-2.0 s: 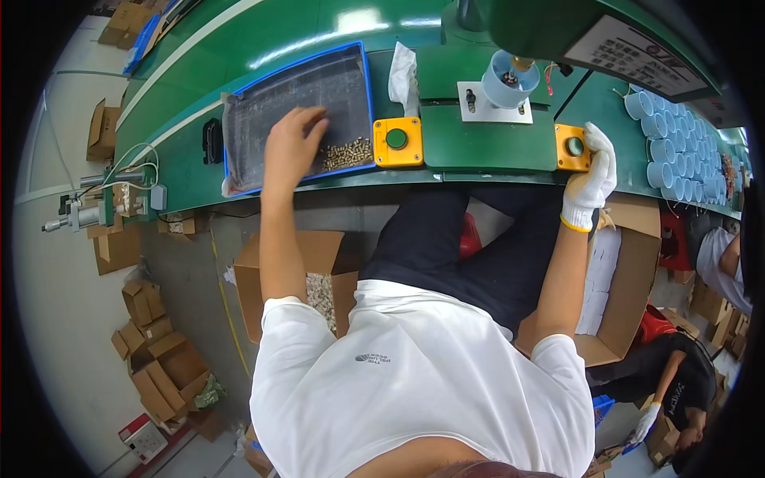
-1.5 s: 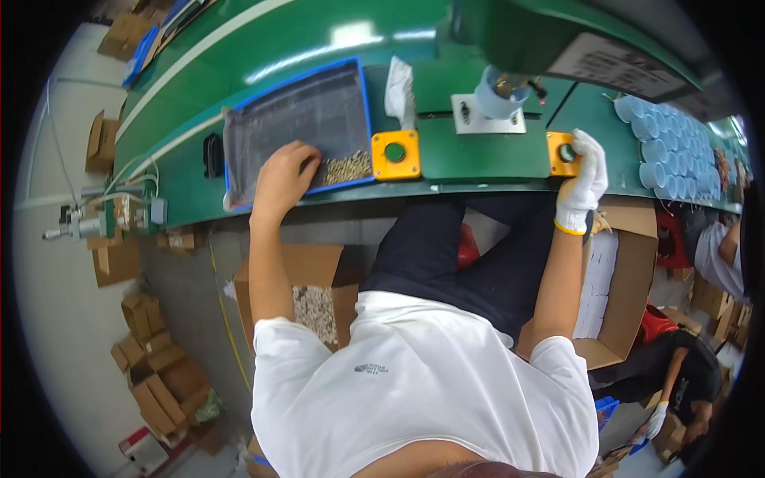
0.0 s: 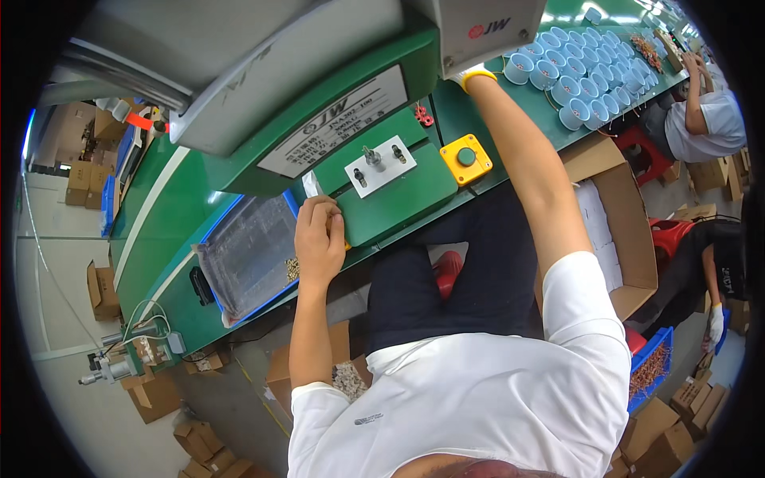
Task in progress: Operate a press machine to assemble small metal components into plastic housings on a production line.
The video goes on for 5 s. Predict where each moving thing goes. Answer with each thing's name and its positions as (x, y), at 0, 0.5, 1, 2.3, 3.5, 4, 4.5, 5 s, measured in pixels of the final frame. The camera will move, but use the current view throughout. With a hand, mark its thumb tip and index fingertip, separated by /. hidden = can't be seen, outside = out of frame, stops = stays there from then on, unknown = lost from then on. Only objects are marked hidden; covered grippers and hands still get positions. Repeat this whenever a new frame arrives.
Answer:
light blue plastic cup housing: hidden (488, 74) (370, 147) (365, 161) stops
left hand: (336, 215)/(334, 212) (332, 217)/(330, 215) (336, 219)/(333, 214) (306, 239)/(309, 236) (327, 212)/(325, 214) (364, 135)/(352, 127) (371, 146)/(360, 110) (365, 165)/(352, 146)
right hand: (427, 44)/(437, 39) (481, 82)/(490, 74) (356, 170)/(370, 117) (483, 139)/(470, 123) (471, 154)/(468, 137) (463, 153)/(460, 147) (468, 151)/(462, 144) (477, 154)/(469, 147)

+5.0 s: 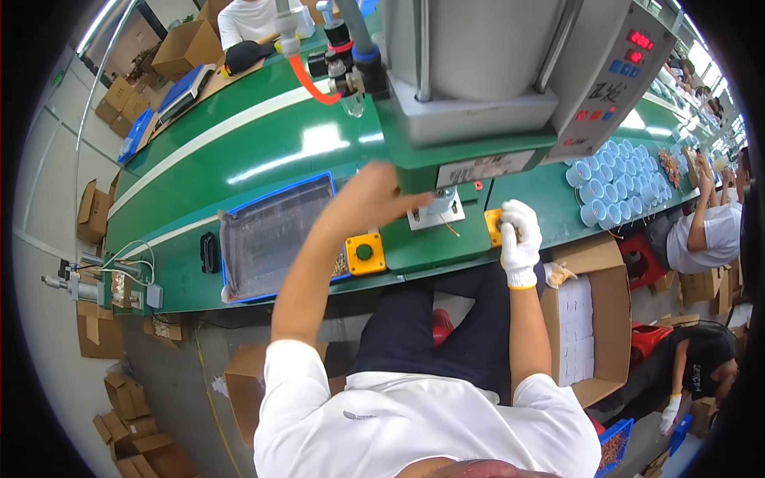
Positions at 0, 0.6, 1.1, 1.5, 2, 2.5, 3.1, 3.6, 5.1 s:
left hand: (425, 205)/(417, 185) (346, 249)/(343, 240) (340, 262)/(340, 254) (341, 266)/(338, 262) (334, 262)/(333, 258) (336, 262)/(332, 258) (338, 262)/(336, 257) (330, 274)/(333, 262) (367, 244)/(366, 238)

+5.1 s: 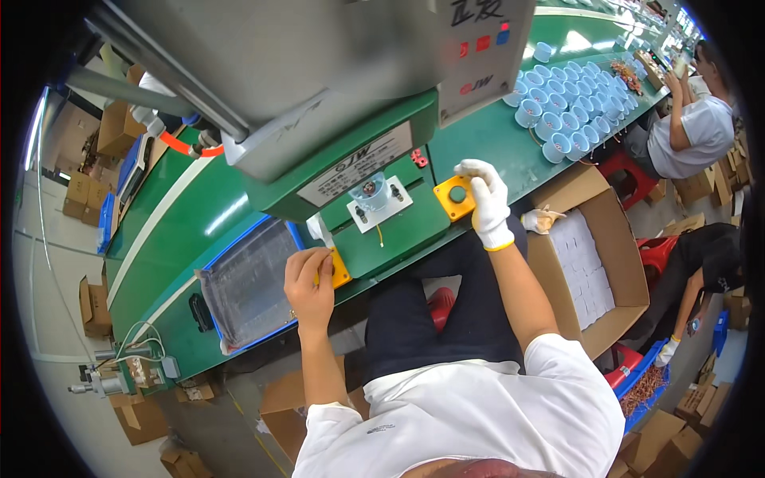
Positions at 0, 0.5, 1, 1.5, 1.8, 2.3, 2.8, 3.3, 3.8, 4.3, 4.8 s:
light blue plastic cup housing: (371, 191) (371, 191) (371, 191) (371, 191) (371, 191) (371, 191) (371, 191) (371, 191) (371, 191) (483, 107) hidden
left hand: (329, 259)/(325, 254) (340, 247)/(334, 243) (340, 248)/(333, 247) (367, 178)/(354, 172) (370, 181)/(359, 172) (336, 268)/(325, 263) (285, 302)/(283, 291) (286, 286)/(285, 282) (334, 248)/(331, 246) (335, 249)/(331, 248) (335, 254)/(331, 254)
right hand: (472, 181)/(467, 165) (465, 179)/(459, 168) (456, 186)/(452, 176) (460, 179)/(455, 167) (460, 178)/(455, 166) (463, 187)/(457, 187) (500, 167)/(477, 162) (496, 167)/(477, 165) (397, 204)/(413, 148) (460, 108)/(484, 78) (451, 65)/(461, 63)

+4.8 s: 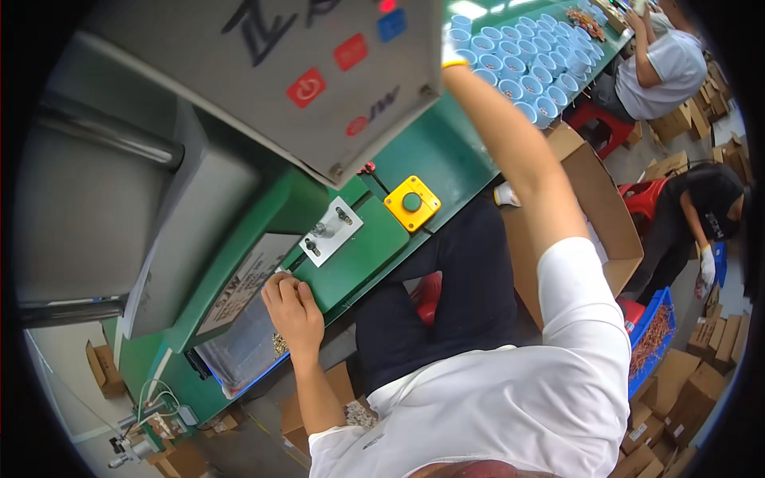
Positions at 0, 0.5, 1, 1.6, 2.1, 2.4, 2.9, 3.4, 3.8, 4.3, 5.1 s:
light blue plastic cup housing: hidden hidden hidden (403, 37) (436, 107) (445, 131) (311, 222) stops
left hand: (302, 283)/(298, 284) (302, 287)/(299, 287) (308, 286)/(304, 286) (300, 281)/(297, 282) (301, 279)/(299, 279) (304, 272)/(300, 272) (303, 277)/(301, 278) (302, 302)/(299, 297) (286, 299)/(285, 294) (294, 274)/(293, 270) (292, 254)/(284, 246)
right hand: (388, 44)/(400, 39) outside (460, 8)/(462, 8) (432, 70)/(414, 63) (372, 68)/(378, 52) (427, 134)/(440, 99) (304, 245)/(306, 185) (393, 211)/(396, 188) (423, 187)/(419, 170) (419, 191)/(408, 180) (428, 179)/(420, 168)

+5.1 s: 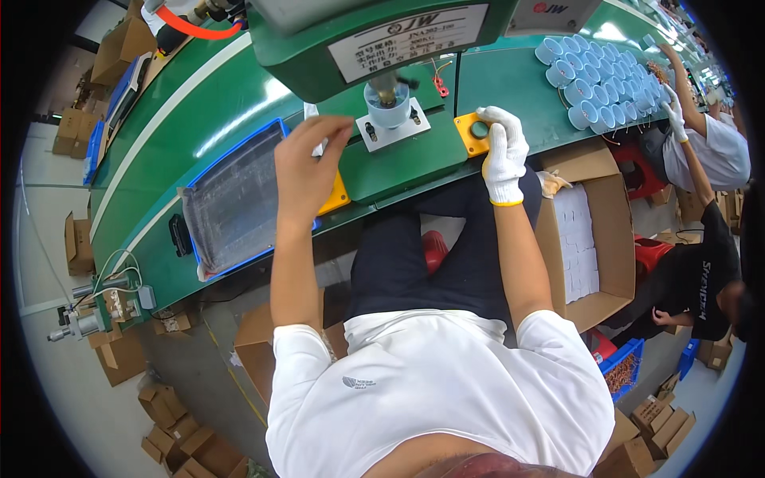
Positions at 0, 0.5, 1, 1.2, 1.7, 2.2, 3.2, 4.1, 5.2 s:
light blue plastic cup housing: (387, 103) (387, 103) (387, 103) (387, 103) (387, 103) (387, 103) (527, 61) hidden hidden
light blue plastic cup housing: hidden hidden hidden hidden hidden hidden hidden (568, 115) (383, 113)
left hand: (349, 131)/(345, 121) (391, 97)/(376, 86) (329, 195)/(320, 186) (332, 192)/(325, 186) (271, 218)/(270, 206) (279, 219)/(280, 214) (340, 172)/(337, 173) (342, 173)/(339, 171) (331, 202)/(328, 198)
right hand: (493, 123)/(488, 111) (493, 123)/(485, 113) (480, 133)/(476, 123) (479, 128)/(478, 125) (505, 127)/(490, 116) (505, 124)/(489, 115) (488, 45)/(518, 39) (555, 113)/(569, 112) (482, 141)/(482, 126)

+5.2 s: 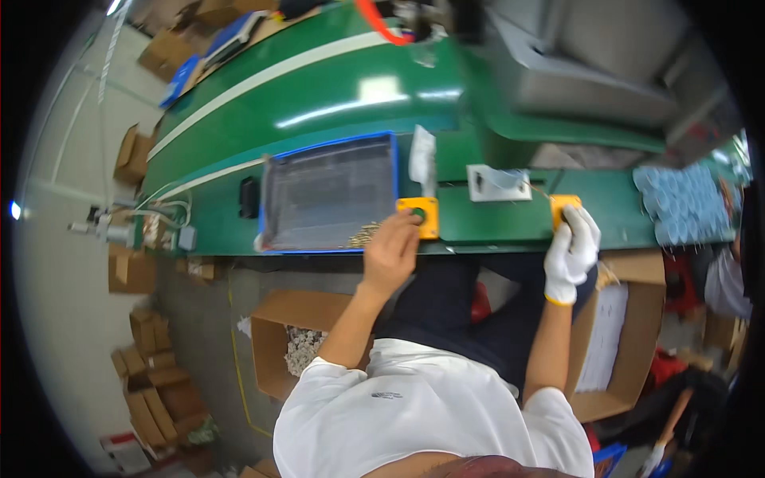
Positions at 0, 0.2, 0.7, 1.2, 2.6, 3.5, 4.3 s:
left hand: (416, 230)/(415, 226) (416, 227)/(416, 223) (437, 192)/(434, 190) (440, 196)/(434, 194) (440, 203)/(437, 188) (362, 229)/(365, 220) (460, 207)/(459, 203)
right hand: (565, 221)/(570, 208) (567, 210)/(569, 197) (583, 203)/(578, 189) (580, 207)/(580, 194) (573, 206)/(566, 202) (597, 209)/(581, 202) (514, 197)/(562, 158)

